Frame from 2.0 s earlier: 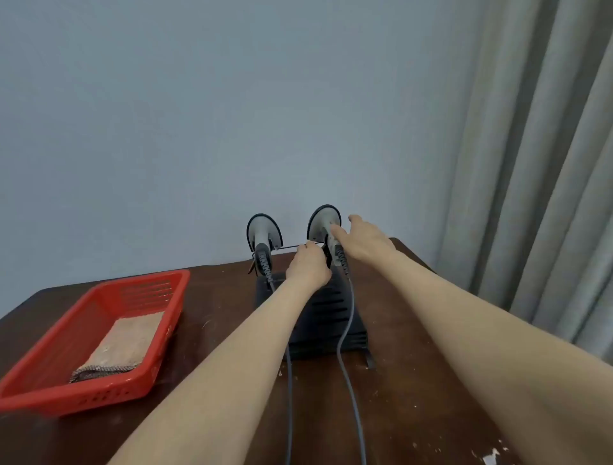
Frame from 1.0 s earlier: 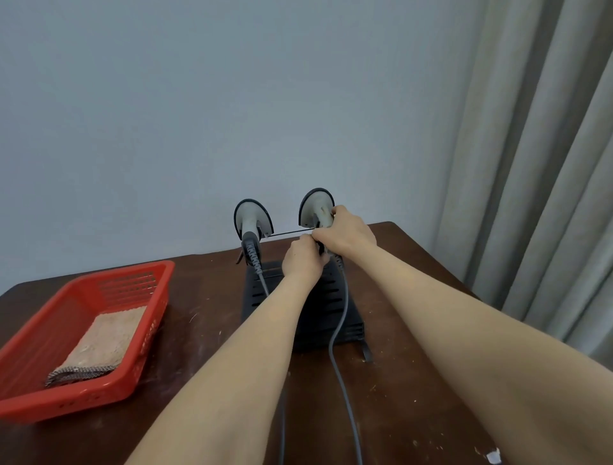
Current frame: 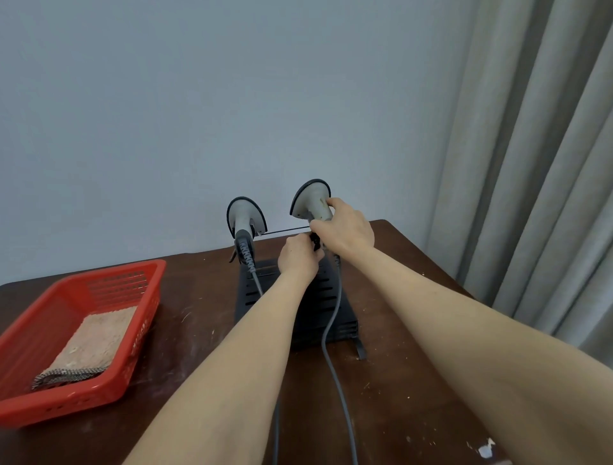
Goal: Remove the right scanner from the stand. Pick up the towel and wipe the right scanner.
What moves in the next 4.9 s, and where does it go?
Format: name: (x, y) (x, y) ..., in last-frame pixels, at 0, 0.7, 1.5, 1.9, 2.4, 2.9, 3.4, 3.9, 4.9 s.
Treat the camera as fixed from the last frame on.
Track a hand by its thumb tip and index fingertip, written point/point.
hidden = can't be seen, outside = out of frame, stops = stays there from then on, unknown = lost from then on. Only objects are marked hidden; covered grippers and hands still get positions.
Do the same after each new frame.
grey corded barcode scanner: (317, 205) (325, 190) (309, 225) (322, 241) (319, 254) (319, 253) (324, 263) (322, 263) (303, 263)
left hand: (317, 249)/(313, 253) (287, 212)/(288, 220) (304, 230)/(303, 237) (313, 246)/(313, 253) (289, 288)/(308, 266) (236, 259)/(243, 252) (208, 252)/(228, 253) (200, 254)/(221, 257) (154, 233)/(215, 246)
right hand: (317, 223)/(323, 208) (329, 217)/(336, 222) (322, 261)/(309, 246) (304, 250)/(300, 269) (306, 272)/(303, 278) (298, 264)/(294, 276) (300, 267)/(312, 284) (296, 272)/(311, 285) (275, 276)/(291, 289)

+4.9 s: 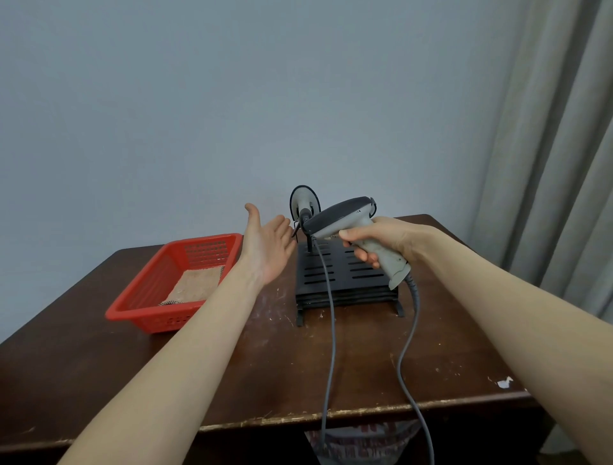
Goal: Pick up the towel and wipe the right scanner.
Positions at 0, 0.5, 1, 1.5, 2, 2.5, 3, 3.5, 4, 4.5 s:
grey corded barcode scanner: (357, 226) (350, 227) (344, 226) (296, 220) (283, 230) (300, 212) (368, 202) (370, 197) (376, 188) (385, 198)
beige towel with checkered trim: (195, 286) (195, 286) (195, 286) (195, 286) (206, 280) (196, 227) (357, 222) (390, 268) (383, 254) (385, 257)
left hand: (252, 200)/(286, 218) (251, 198)/(285, 217) (247, 198)/(283, 217) (224, 245)/(234, 247) (204, 293)/(202, 287) (181, 192)/(179, 190) (348, 160)/(348, 176) (401, 227)/(404, 230) (392, 217)/(387, 195) (375, 210)/(385, 203)
right hand: (336, 235)/(347, 247) (330, 236)/(339, 248) (323, 236)/(335, 247) (275, 221)/(285, 234) (276, 244)/(276, 246) (295, 219)/(292, 225) (376, 199)/(357, 211) (414, 199)/(387, 213) (406, 182)/(376, 204) (413, 182)/(391, 215)

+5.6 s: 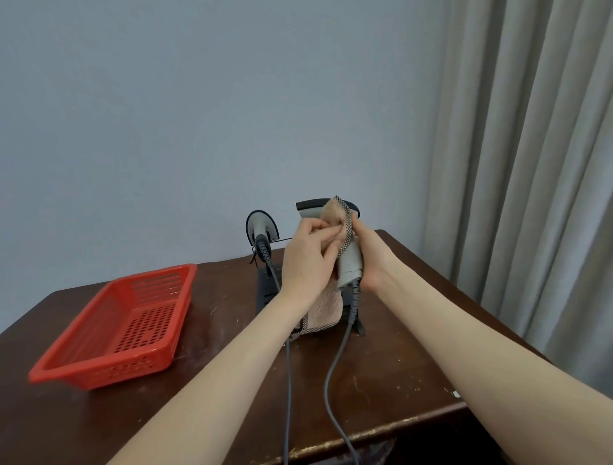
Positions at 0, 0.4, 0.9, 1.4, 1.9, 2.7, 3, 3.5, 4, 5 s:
grey corded barcode scanner: (348, 244) (338, 216) (325, 211) (338, 221) (337, 221) (341, 234) (339, 226) (335, 218) (339, 241) (326, 236)
beige towel with checkered trim: (328, 288) (329, 295) (331, 293) (338, 297) (337, 300) (331, 277) (334, 301) (333, 294) (329, 296) (345, 278)
left hand: (342, 234)/(344, 222) (331, 240)/(340, 237) (335, 231)/(345, 225) (342, 255)/(356, 259) (342, 260)/(358, 257) (314, 223)/(327, 205) (349, 263)/(363, 264) (340, 253)/(354, 244) (329, 247)/(338, 230) (344, 237)/(340, 249)
right hand: (345, 211)/(322, 225) (351, 219)/(333, 237) (340, 219)/(331, 229) (350, 212)/(321, 241) (349, 211)/(327, 236) (344, 216)/(329, 230) (353, 222)/(329, 245) (343, 223)/(329, 240) (337, 226)/(321, 237) unknown

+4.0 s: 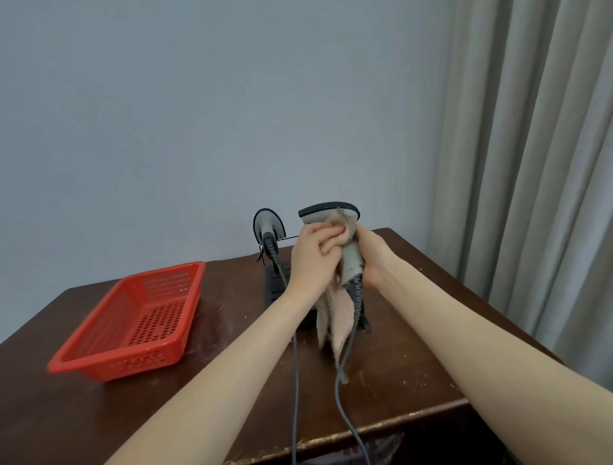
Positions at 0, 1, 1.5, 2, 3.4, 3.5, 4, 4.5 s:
grey corded barcode scanner: (345, 238) (332, 233) (325, 230) (308, 233) (321, 228) (319, 228) (314, 229) (322, 223)
beige towel with checkered trim: (335, 292) (351, 274) (351, 276) (350, 277) (351, 223) (345, 227) (340, 229) (338, 269)
left hand: (335, 244)/(344, 227) (350, 233)/(346, 246) (347, 240)/(347, 254) (327, 238)/(320, 251) (313, 224)/(332, 242) (318, 227)/(334, 244) (308, 231)/(327, 246) (304, 238)/(329, 249)

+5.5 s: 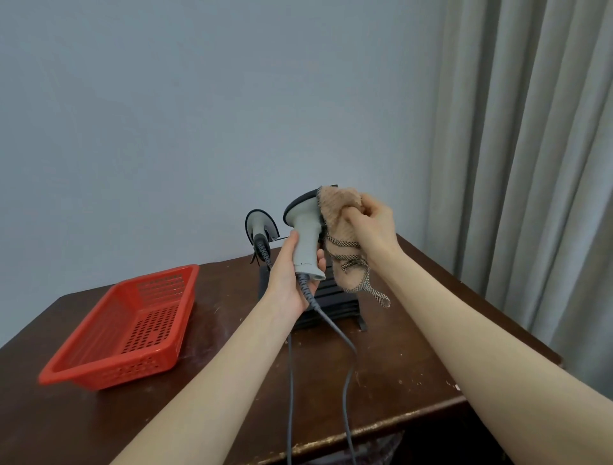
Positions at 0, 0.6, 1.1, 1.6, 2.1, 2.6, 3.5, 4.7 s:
beige towel with checkered trim: (344, 240) (338, 249) (346, 253) (340, 282) (334, 270) (339, 259) (350, 285) (347, 297)
left hand: (302, 231)/(317, 243) (300, 238)/(322, 244) (295, 246)/(318, 250) (298, 249)/(320, 255) (306, 255)/(319, 252) (304, 252)/(328, 257) (309, 245)/(333, 252) (306, 246)/(331, 254)
right hand: (345, 212)/(341, 212) (335, 227)/(328, 227) (344, 221)/(340, 223) (325, 269)/(318, 273) (320, 254)/(311, 261) (322, 232)/(312, 220) (329, 263)/(322, 269) (326, 265)/(324, 275)

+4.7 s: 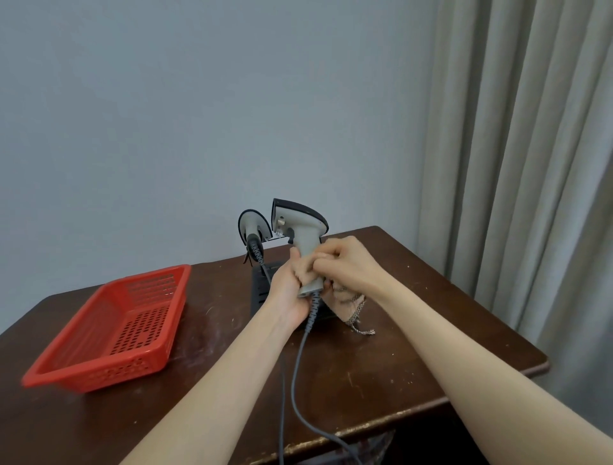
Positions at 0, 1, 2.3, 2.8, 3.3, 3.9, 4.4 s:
grey corded barcode scanner: (305, 236) (310, 234) (299, 238) (298, 242) (298, 251) (303, 261) (303, 263)
beige towel with checkered trim: (340, 297) (350, 290) (350, 295) (355, 266) (348, 263) (340, 267) (338, 267)
left hand: (299, 246)/(325, 254) (306, 246)/(328, 255) (302, 237)/(312, 251) (290, 236)/(314, 252) (292, 241)/(318, 265) (292, 254)/(323, 272) (294, 258)/(324, 274)
right hand: (319, 265)/(317, 275) (325, 250)/(312, 253) (340, 250)/(336, 254) (355, 223)/(355, 229) (348, 210)/(345, 209) (318, 223)/(317, 224) (308, 226)/(320, 230)

